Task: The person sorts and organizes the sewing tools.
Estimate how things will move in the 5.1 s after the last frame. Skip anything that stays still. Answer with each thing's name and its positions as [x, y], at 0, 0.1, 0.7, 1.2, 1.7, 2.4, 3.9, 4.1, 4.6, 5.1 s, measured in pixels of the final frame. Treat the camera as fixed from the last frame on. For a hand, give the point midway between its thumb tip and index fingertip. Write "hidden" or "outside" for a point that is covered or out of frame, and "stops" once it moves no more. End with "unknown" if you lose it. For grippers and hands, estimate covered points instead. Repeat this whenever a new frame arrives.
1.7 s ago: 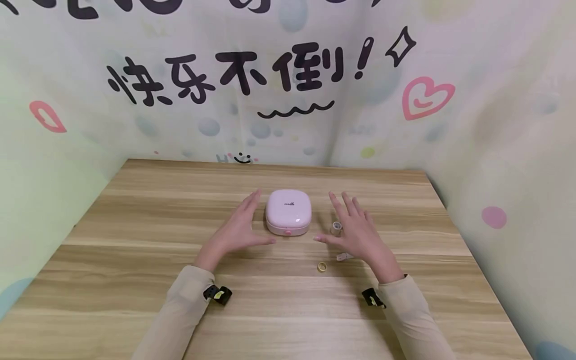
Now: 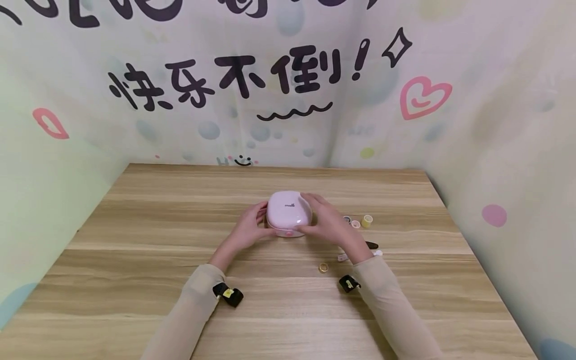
right hand: [297, 211] [296, 210] [292, 209] [290, 207] [290, 208] [290, 208] [289, 206] [290, 207] [293, 204] [297, 199]

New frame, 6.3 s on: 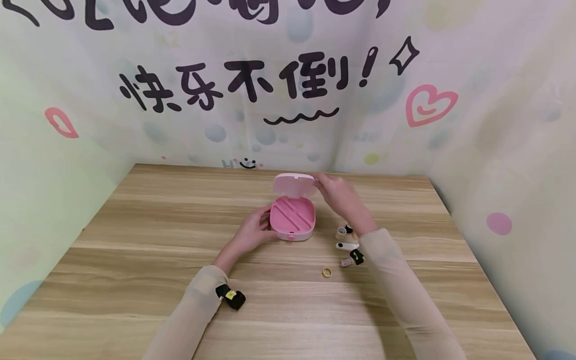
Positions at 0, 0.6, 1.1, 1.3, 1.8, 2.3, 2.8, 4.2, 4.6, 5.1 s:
right hand: [312, 180] [312, 172] [312, 168] [312, 168] [313, 167] [316, 174] [315, 189] [301, 210] stops

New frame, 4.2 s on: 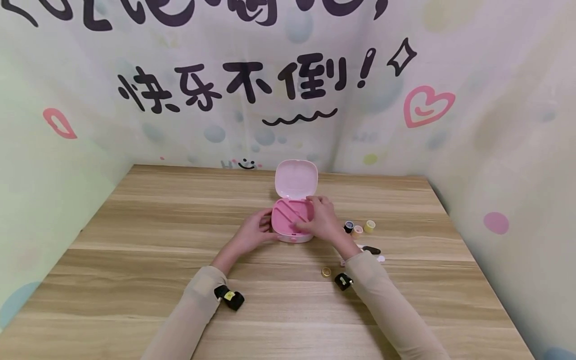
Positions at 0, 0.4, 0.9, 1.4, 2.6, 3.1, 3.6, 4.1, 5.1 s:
pink divided tray: [292, 216] [292, 216] [293, 217] [292, 216] [305, 203] [321, 199] [335, 196] [348, 192] [357, 195]
right hand: [300, 211] [299, 211] [297, 211] [296, 219] [310, 206] [324, 201] [338, 199] [351, 197] [360, 199]

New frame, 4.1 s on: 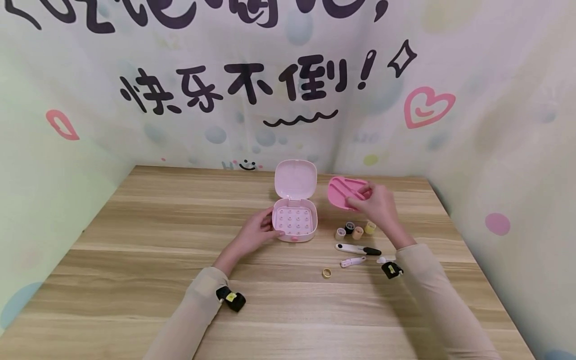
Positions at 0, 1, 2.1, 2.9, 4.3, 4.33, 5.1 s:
pink divided tray: [349, 193] [357, 196] [358, 205] [357, 205] stops
right hand: [352, 198] [361, 200] [359, 207] [360, 205] [372, 214] [372, 215] [371, 224]

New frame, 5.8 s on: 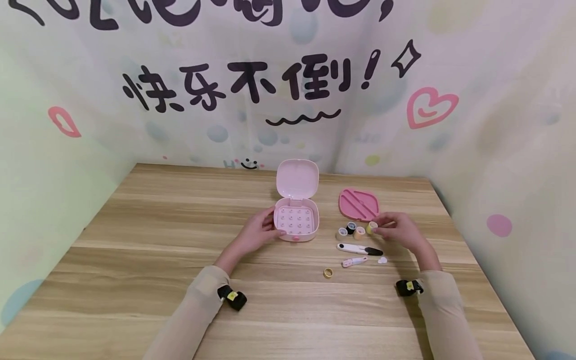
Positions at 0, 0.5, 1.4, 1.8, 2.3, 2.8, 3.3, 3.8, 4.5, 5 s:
yellow thread spool: [372, 228] [372, 226] [369, 215] [363, 213] [354, 210] [342, 206] [333, 204] [326, 203] [316, 202] [312, 204]
right hand: [372, 226] [372, 225] [369, 215] [362, 212] [354, 209] [342, 206] [332, 204] [325, 202] [316, 201] [311, 201]

